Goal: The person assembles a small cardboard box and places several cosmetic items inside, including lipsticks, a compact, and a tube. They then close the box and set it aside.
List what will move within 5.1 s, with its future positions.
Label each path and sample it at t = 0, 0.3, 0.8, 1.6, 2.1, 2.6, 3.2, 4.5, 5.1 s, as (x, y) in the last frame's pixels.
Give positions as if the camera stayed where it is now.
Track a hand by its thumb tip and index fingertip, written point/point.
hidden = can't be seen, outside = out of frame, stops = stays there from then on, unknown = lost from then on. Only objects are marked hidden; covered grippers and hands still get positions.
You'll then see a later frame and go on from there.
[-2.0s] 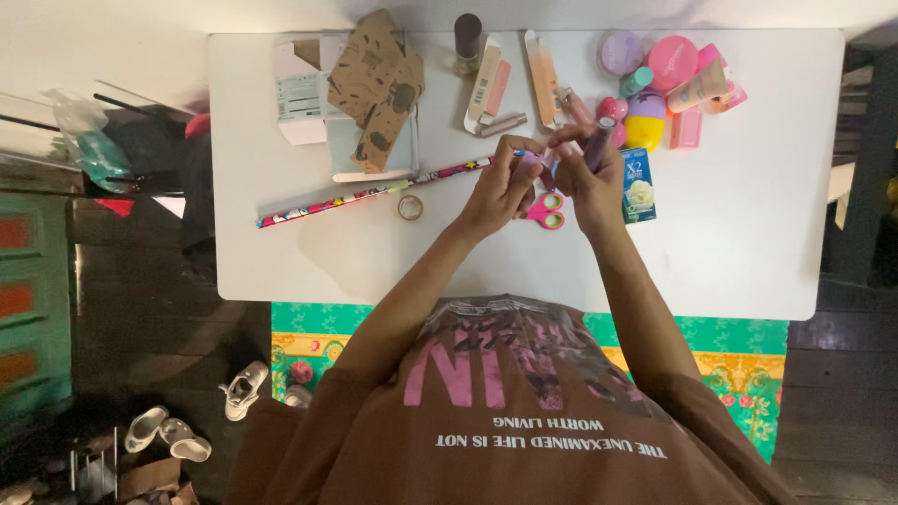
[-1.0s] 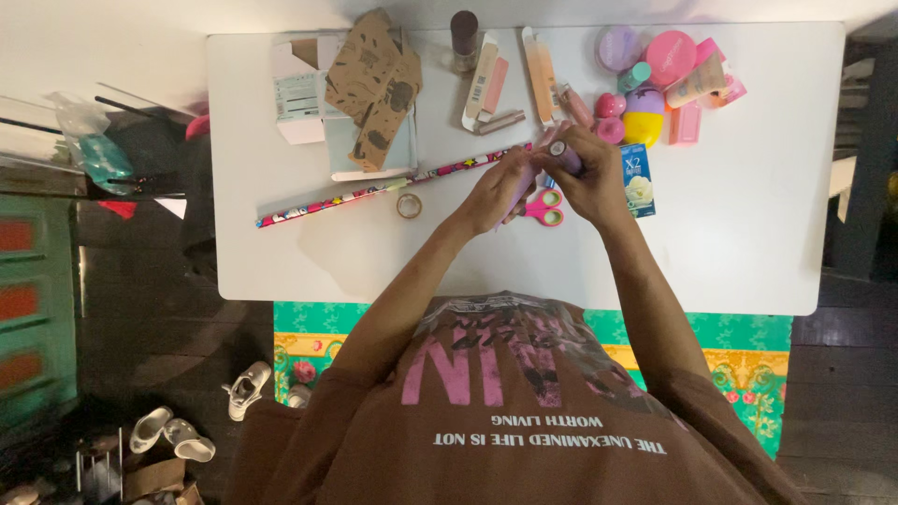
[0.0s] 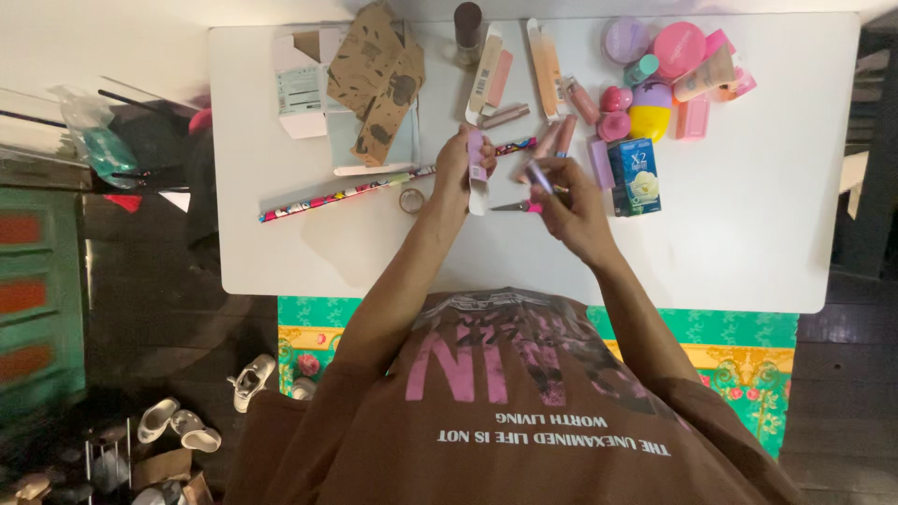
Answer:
purple lip tint box: (477, 161) (477, 156) (518, 161) (537, 142) (561, 142) (556, 155) (524, 181) (523, 183) (529, 176)
dark purple lip tint tube: (542, 182) (515, 206) (543, 182) (575, 136) hidden hidden hidden hidden hidden
left hand: (462, 119)/(484, 136) (453, 129)/(468, 137) (507, 142)/(502, 145) (505, 141)/(517, 146) (554, 173)/(552, 121) (554, 175)/(569, 141) (547, 169)/(531, 164) (539, 164)/(523, 162) (534, 184)/(531, 149)
right hand: (534, 190)/(534, 170) (508, 210)/(507, 181) (518, 189)/(550, 157) (567, 143)/(568, 133) (575, 153)/(588, 144) (580, 144)/(582, 132) (532, 202)/(538, 188) (536, 198)/(539, 188) (541, 175)/(542, 166)

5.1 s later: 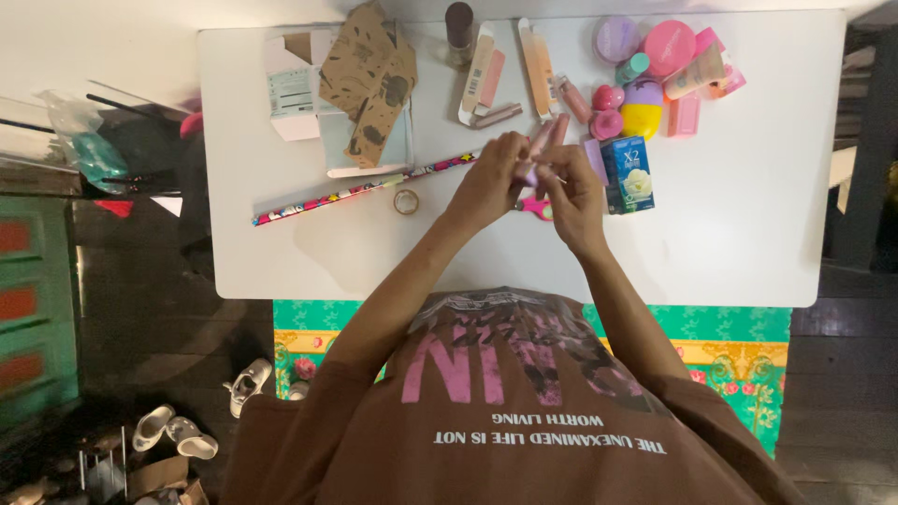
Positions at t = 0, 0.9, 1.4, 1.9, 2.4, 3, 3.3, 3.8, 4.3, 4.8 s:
purple lip tint box: (528, 173) (571, 176) (634, 178) (675, 170) stops
pink cosmetic box: (483, 76) (483, 76) (483, 76) (483, 76) (483, 76) (487, 68) (500, 108) (515, 159) (523, 144) (543, 167)
pale pink cosmetic tube: (540, 137) (540, 137) (540, 137) (540, 137) (545, 138) (566, 137) hidden hidden hidden hidden
pink lip gloss with blue cap: (557, 136) (557, 136) (557, 136) (557, 136) (557, 136) (580, 139) hidden hidden hidden hidden
blue carton with white rose: (629, 174) (629, 174) (629, 174) (664, 165) (662, 177) stops
left hand: (533, 182)/(530, 146) (542, 186)/(547, 134) (504, 179)/(508, 147) (479, 182)/(479, 156) (467, 166)/(476, 153) (483, 95)/(468, 73) (488, 138)/(478, 103) (523, 184)/(520, 155) (524, 171)/(496, 120) (544, 158)/(544, 127)
right hand: (539, 172)/(541, 163) (585, 196)/(601, 180) (621, 198)/(651, 191) (662, 195)/(707, 167) (510, 179)/(507, 157) (541, 181)/(538, 165) (538, 157)/(564, 126) (526, 158)/(547, 117) (532, 156)/(538, 127) (552, 155)/(554, 139)

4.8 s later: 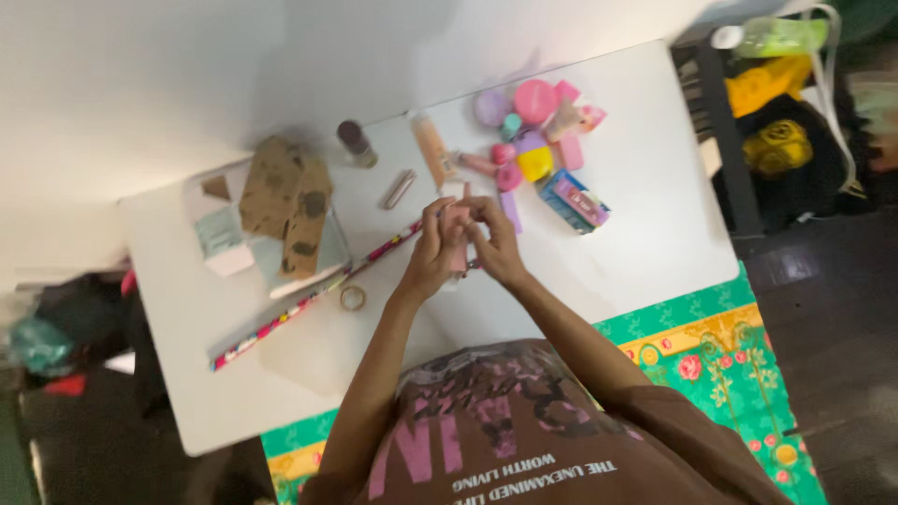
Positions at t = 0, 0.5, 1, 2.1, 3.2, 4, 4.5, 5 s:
pink cosmetic box: (453, 238) (478, 230) (435, 236) (417, 242) (422, 246) (435, 248) (426, 246) (408, 246)
left hand: (455, 228)/(448, 200) (481, 234)/(457, 207) (453, 242)/(435, 218) (450, 246)/(398, 222) (427, 246)/(420, 234) (445, 259)/(435, 222) (440, 255)/(428, 225) (421, 254)/(407, 226)
right hand: (464, 221)/(461, 207) (475, 211)/(465, 204) (445, 222)/(438, 214) (451, 244)/(441, 226) (453, 232)/(455, 229) (449, 251)/(441, 238) (454, 253)/(433, 247) (466, 169)/(461, 158)

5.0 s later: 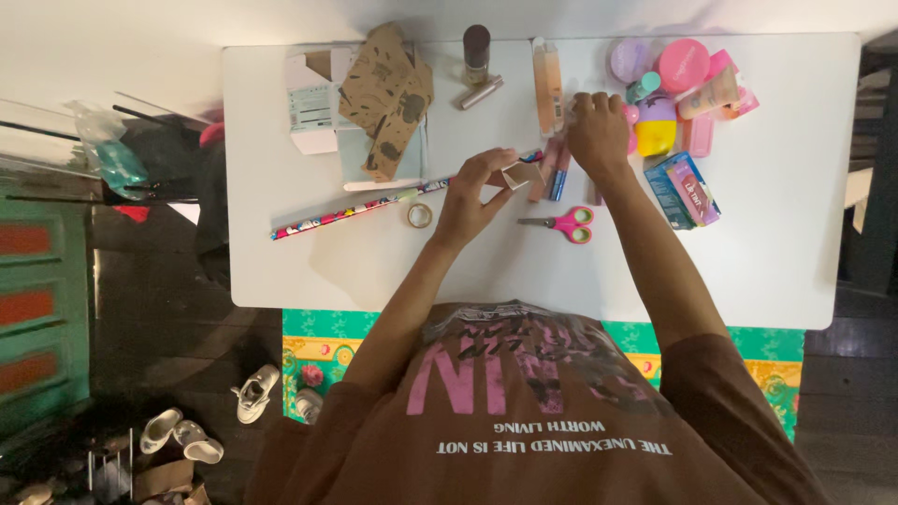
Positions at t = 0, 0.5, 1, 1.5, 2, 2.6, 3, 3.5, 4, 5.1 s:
pink cosmetic box: (516, 175) (511, 160) (526, 169) (525, 169) (541, 178) (529, 188) (528, 186) (514, 187) (511, 175) (525, 177)
pink lip gloss with clear cap: (577, 114) (554, 148) (550, 154) hidden hidden hidden hidden hidden hidden hidden
left hand: (514, 191)/(513, 156) (513, 180)/(501, 144) (529, 188)/(524, 147) (535, 178)/(518, 141) (545, 186)/(540, 148) (527, 178)/(539, 169) (523, 175)/(534, 170) (498, 158)/(519, 168) (505, 145)/(514, 129) (500, 155)/(506, 151)
right hand: (578, 118)/(576, 105) (549, 157)/(580, 136) (536, 169)/(558, 157) (543, 188)/(548, 152) (563, 172)/(556, 131) (540, 179)/(554, 157) (540, 172)/(552, 153) (527, 184)/(533, 146) (506, 205)/(535, 150) (550, 184)/(553, 174)

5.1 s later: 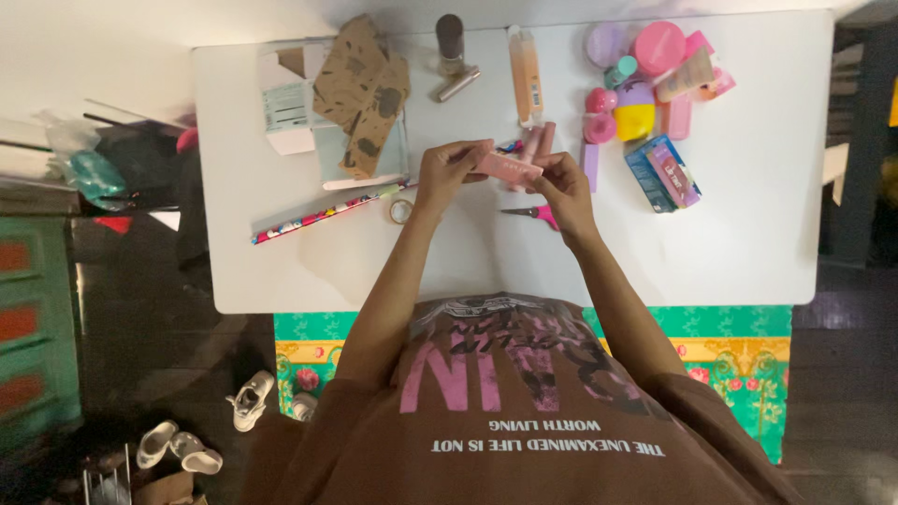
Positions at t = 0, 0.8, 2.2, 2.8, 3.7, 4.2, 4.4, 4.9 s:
pink cosmetic box: (508, 168) (687, 153) (688, 160) stops
slim orange cosmetic box: (525, 76) (525, 76) (524, 68) (504, 124) (498, 151) (498, 182) (501, 193) (517, 181)
left hand: (482, 147)/(489, 142) (455, 165)/(461, 157) (473, 146)/(470, 120) (511, 140)/(494, 116) (508, 160)/(505, 138) (494, 161)/(525, 145) (509, 168)/(530, 150) (531, 190)/(541, 160)
right hand: (535, 174)/(538, 163) (687, 179)/(691, 172) (513, 113)/(534, 84) (513, 175)/(517, 149) (505, 195)/(511, 184) (514, 166)/(521, 147) (522, 167)/(526, 168) (538, 169)/(539, 144)

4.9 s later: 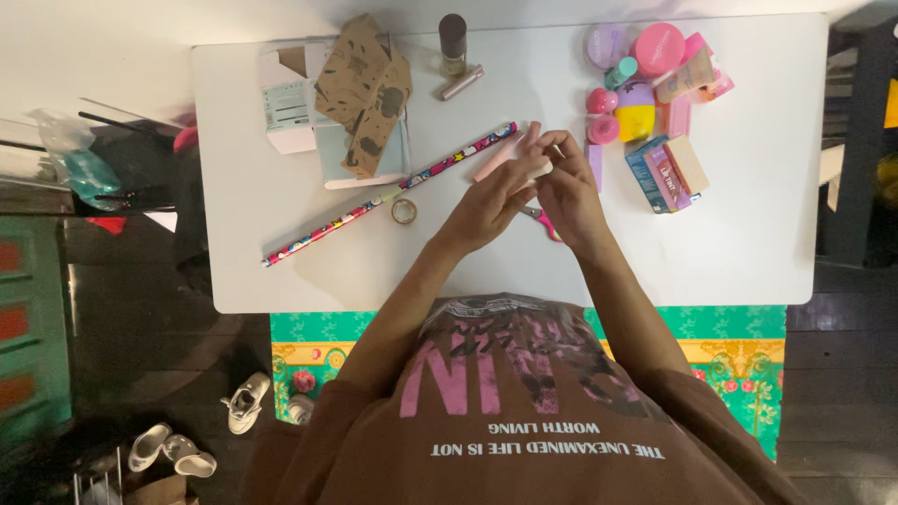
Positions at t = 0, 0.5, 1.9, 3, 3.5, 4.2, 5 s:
slim orange cosmetic box: (523, 182) (495, 213) (489, 179) (499, 187) (496, 172) (482, 150) (493, 160)
pale pink cosmetic tube: (495, 160) (495, 160) (495, 160) (495, 160) (495, 160) (495, 160) (515, 128)
left hand: (535, 191)/(546, 161) (501, 152)/(545, 170) (473, 149)/(488, 149) (496, 195)/(508, 176) (495, 173)/(502, 156) (477, 156)/(473, 126) (493, 166)/(490, 139)
right hand: (541, 170)/(543, 146) (529, 177)/(521, 166) (497, 196)/(493, 182) (513, 191)/(511, 188) (516, 188)/(507, 155) (504, 142)/(492, 134) (538, 129)/(555, 96)

